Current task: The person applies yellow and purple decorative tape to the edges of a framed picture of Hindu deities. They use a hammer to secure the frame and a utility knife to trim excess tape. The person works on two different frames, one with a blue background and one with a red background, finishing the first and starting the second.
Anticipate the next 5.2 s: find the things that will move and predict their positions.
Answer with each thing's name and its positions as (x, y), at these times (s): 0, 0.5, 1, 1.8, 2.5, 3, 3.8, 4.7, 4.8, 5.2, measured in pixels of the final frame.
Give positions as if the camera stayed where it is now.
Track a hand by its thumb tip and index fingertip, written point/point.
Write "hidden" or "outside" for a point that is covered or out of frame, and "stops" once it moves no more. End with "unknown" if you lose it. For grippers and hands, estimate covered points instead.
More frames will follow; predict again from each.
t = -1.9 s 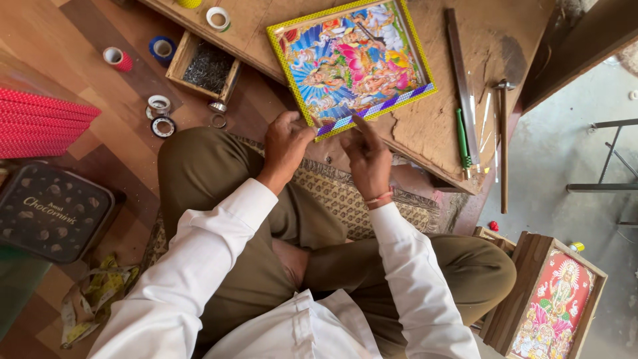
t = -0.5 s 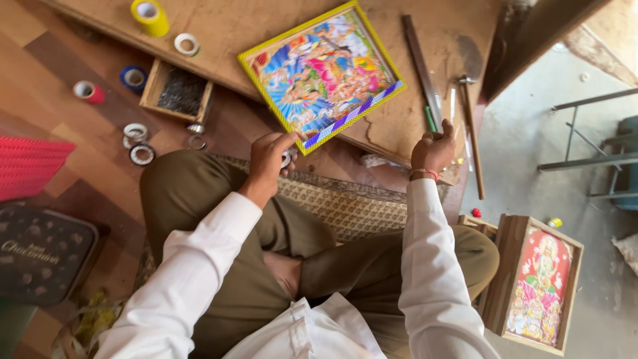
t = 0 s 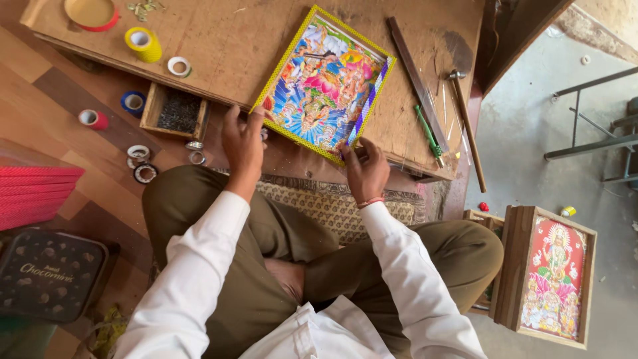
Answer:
purple and silver striped tape roll: (263, 134) (293, 175) (312, 174) (315, 164) (284, 162) (286, 163) (285, 162) hidden hidden hidden
left hand: (262, 105)/(244, 102) (295, 155)/(293, 149) (329, 185)/(308, 133) (322, 170)/(311, 173) (304, 156)/(288, 156) (305, 157)/(290, 158) (305, 157)/(290, 159) (302, 157)/(291, 159) (301, 157)/(291, 159) (300, 156)/(282, 145)
right hand: (347, 148)/(362, 138) (371, 112)/(374, 103) (345, 168)/(338, 161) (337, 160)/(336, 160) (383, 124)/(384, 127) (383, 125)/(384, 127) (384, 125)/(389, 122) (383, 122)/(386, 120) (382, 122)/(385, 120) (375, 122)/(387, 120)

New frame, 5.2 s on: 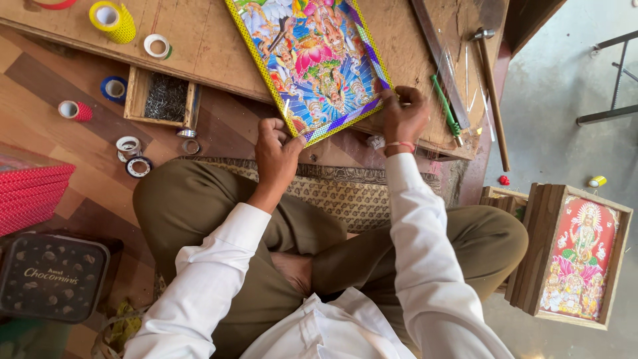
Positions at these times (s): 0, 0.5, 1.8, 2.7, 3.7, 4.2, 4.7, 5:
yellow-edged framed deity picture with blue background: (310, 58) (310, 58) (310, 58) (310, 58) (322, 52) (318, 58) (313, 65) (313, 65)
purple and silver striped tape roll: hidden hidden hidden (291, 144) hidden hidden (301, 163) (299, 165)
left hand: (303, 136)/(284, 125) (305, 128)/(287, 119) (297, 130)/(296, 128) (292, 123)/(295, 127) (278, 42)/(247, 26) (279, 111)/(276, 108) (318, 175)/(294, 115) (320, 175)/(301, 119)
right hand: (386, 92)/(400, 89) (311, 130)/(369, 107) (316, 139)/(323, 112) (318, 142)/(326, 115) (330, 144)/(341, 127) (396, 91)/(388, 78) (337, 155)/(329, 143) (327, 160)/(316, 150)

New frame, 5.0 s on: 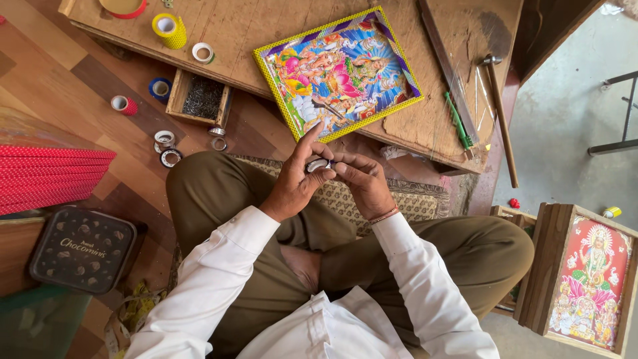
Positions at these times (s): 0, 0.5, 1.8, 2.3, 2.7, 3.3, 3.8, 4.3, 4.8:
purple and silver striped tape roll: (317, 165) (318, 164) (293, 152) (293, 152) (292, 150) hidden hidden hidden hidden
left hand: (335, 174)/(322, 123) (332, 166)/(323, 150) (313, 150)/(299, 151) (312, 150)/(299, 152) (312, 149)/(299, 150) (311, 147)/(301, 148) (311, 149)/(300, 148) (308, 149)/(298, 147) (305, 144)/(298, 143)
right hand: (342, 165)/(332, 156) (341, 163)/(336, 165) (425, 98)/(425, 102) (424, 99)/(426, 104) (424, 97)/(431, 97) (424, 95)/(428, 92) (423, 95)/(427, 93) (400, 105)/(428, 98) (313, 144)/(367, 123)

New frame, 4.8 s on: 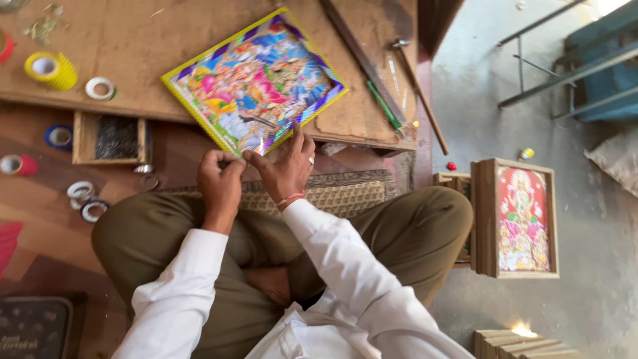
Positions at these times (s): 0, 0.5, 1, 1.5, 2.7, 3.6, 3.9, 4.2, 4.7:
yellow-edged framed deity picture with blue background: (255, 88) (255, 88) (255, 88) (255, 88) (255, 88) (257, 82) (259, 83) (259, 76) (248, 76)
purple and silver striped tape roll: hidden hidden hidden hidden (240, 170) (255, 173) (259, 175) (262, 177) (268, 181)
left hand: (241, 158)/(233, 159) (260, 142)/(247, 136) (236, 153)/(225, 148) (243, 157)/(238, 158) (240, 155)/(241, 154) (263, 157)/(261, 159) (248, 133)/(230, 135) (207, 98)/(184, 102) (264, 167)/(252, 145)
right hand: (249, 157)/(298, 125) (353, 126)/(371, 120) (349, 118)/(356, 97) (272, 162)/(266, 134) (268, 165)/(264, 135) (377, 108)/(391, 94) (303, 145)/(313, 123) (285, 157)/(289, 138) (331, 105)/(325, 86)

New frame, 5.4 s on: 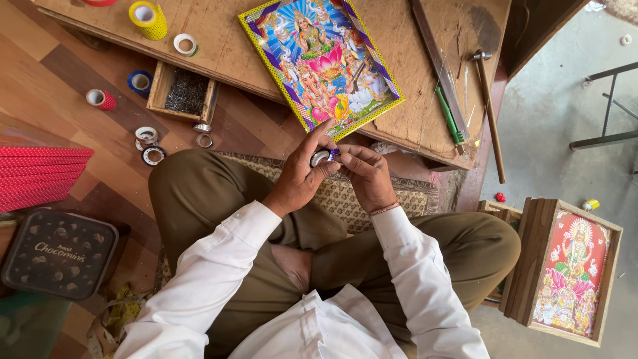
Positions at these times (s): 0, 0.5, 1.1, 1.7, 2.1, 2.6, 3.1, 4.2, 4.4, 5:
purple and silver striped tape roll: (322, 158) (319, 160) (307, 147) (307, 149) (307, 151) (307, 150) hidden hidden hidden hidden
left hand: (340, 165)/(331, 121) (337, 161)/(324, 149) (327, 143)/(307, 156) (326, 143)/(312, 147) (327, 144)/(312, 149) (329, 144)/(312, 149) (330, 143)/(315, 147) (322, 146)/(311, 147) (324, 143)/(311, 143) (323, 137)/(309, 138)
right hand: (349, 155)/(338, 149) (345, 155)/(341, 152) (405, 96)/(405, 98) (404, 100)/(404, 102) (403, 100)/(402, 103) (403, 99)/(406, 101) (403, 96)/(407, 92) (401, 97)/(405, 95) (397, 97)/(405, 95) (359, 127)/(393, 110)

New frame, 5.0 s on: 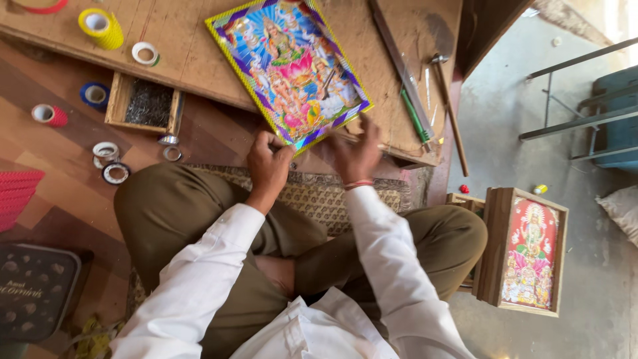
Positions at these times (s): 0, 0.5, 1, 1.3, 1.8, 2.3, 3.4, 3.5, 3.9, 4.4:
purple and silver striped tape roll: hidden hidden hidden hidden (279, 157) hidden (222, 90) (219, 97) (208, 123) (196, 153)
left hand: (294, 142)/(281, 144) (291, 142)/(280, 143) (288, 143)/(278, 143) (282, 143)/(280, 144) (282, 142)/(280, 145) (282, 143)/(279, 145) (242, 85)/(202, 45) (220, 65)/(185, 14) (207, 56)/(184, 41) (290, 140)/(285, 137)
right hand: (329, 130)/(361, 112) (393, 122)/(418, 114) (324, 140)/(327, 113) (298, 142)/(307, 122) (297, 144)/(306, 125) (297, 146)/(305, 126) (398, 119)/(413, 105) (391, 120)/(410, 104) (340, 111)/(369, 100) (360, 105)/(366, 105)

